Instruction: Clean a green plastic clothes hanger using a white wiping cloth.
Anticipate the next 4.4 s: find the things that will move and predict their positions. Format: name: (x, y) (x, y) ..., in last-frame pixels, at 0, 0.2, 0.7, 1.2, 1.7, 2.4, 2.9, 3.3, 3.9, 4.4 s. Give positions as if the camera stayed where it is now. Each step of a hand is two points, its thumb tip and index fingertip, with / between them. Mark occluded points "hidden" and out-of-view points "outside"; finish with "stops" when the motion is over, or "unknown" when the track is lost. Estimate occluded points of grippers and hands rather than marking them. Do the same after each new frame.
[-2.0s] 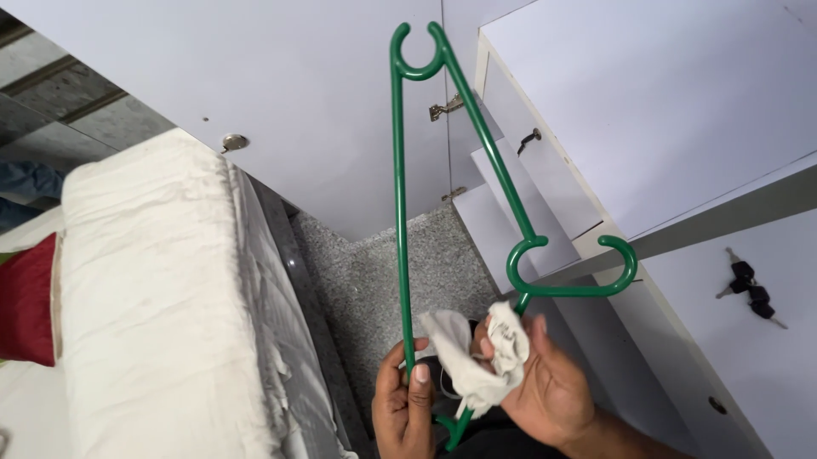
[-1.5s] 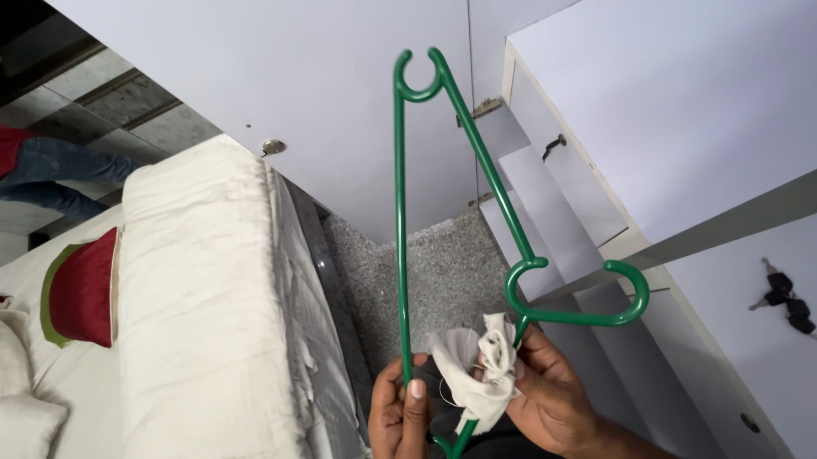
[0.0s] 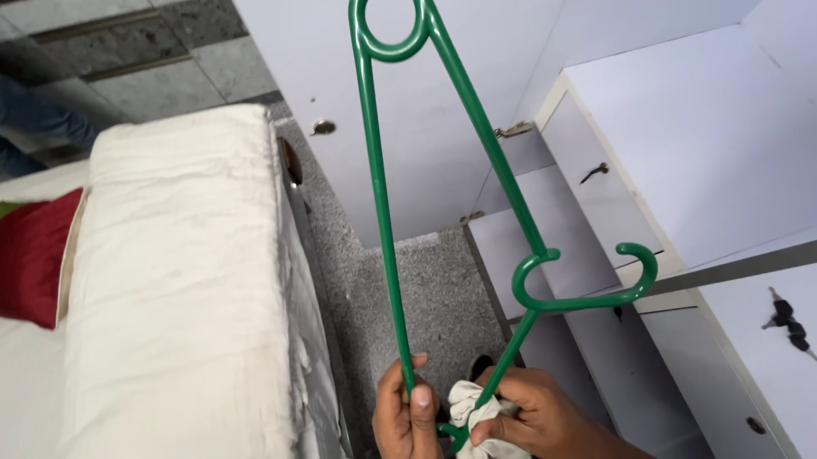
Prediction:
green plastic clothes hanger: (466, 236) (523, 231) (536, 205) (509, 171) (581, 167) (456, 165) (471, 166) (514, 173) (526, 168) (661, 228)
white wiping cloth: (483, 418) (515, 398) (563, 377) (569, 324) (540, 289) (511, 311) (502, 335) (503, 340) (539, 337) (591, 345)
left hand: (424, 385)/(419, 361) (452, 381)/(442, 350) (509, 352)/(495, 329) (546, 332)/(505, 299) (530, 336)/(504, 292) (496, 339)/(492, 319) (489, 362)/(486, 352) (483, 372)/(464, 321) (513, 370)/(491, 307) (541, 358)/(508, 306)
right hand: (477, 433)/(470, 412) (509, 423)/(500, 393) (586, 379)/(557, 358) (558, 314)/(547, 294) (573, 266)/(555, 254) (521, 327)/(505, 306) (501, 343)/(500, 308) (510, 369)/(496, 349) (539, 355)/(528, 334) (594, 332)/(590, 313)

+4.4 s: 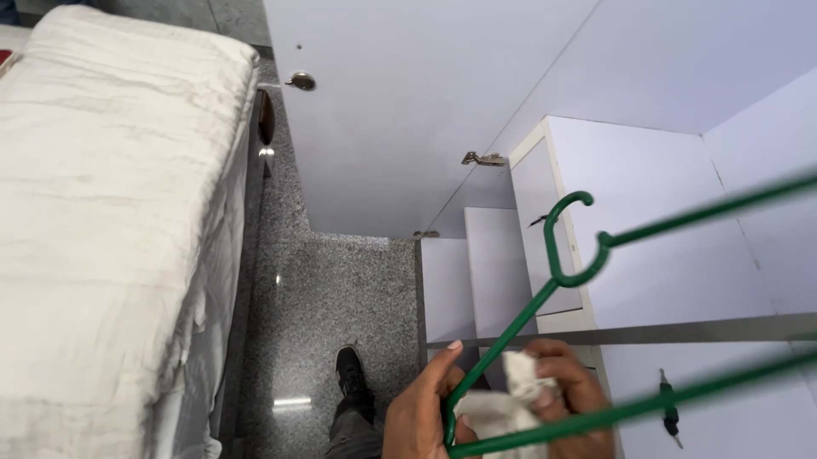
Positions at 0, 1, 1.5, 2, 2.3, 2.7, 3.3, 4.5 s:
green plastic clothes hanger: (613, 319) (611, 326) (601, 302) (565, 223) (486, 232) (489, 255) (499, 270) (487, 299)
white wiping cloth: (508, 408) (498, 354) (500, 365) (486, 381) (481, 384) (502, 377) (510, 406) (513, 442)
left hand: (457, 406)/(443, 342) (465, 396)/(462, 346) (462, 404)/(457, 375) (432, 404)/(446, 382) (448, 406)/(453, 387) (458, 432)/(461, 412) (456, 436)/(463, 420) (437, 454)/(446, 441)
right hand: (515, 396)/(517, 376) (506, 367)/(507, 342) (499, 368)/(498, 342) (489, 371)/(487, 346) (489, 369)/(493, 345) (497, 382)/(511, 372) (534, 376)/(507, 358) (517, 414)/(495, 410)

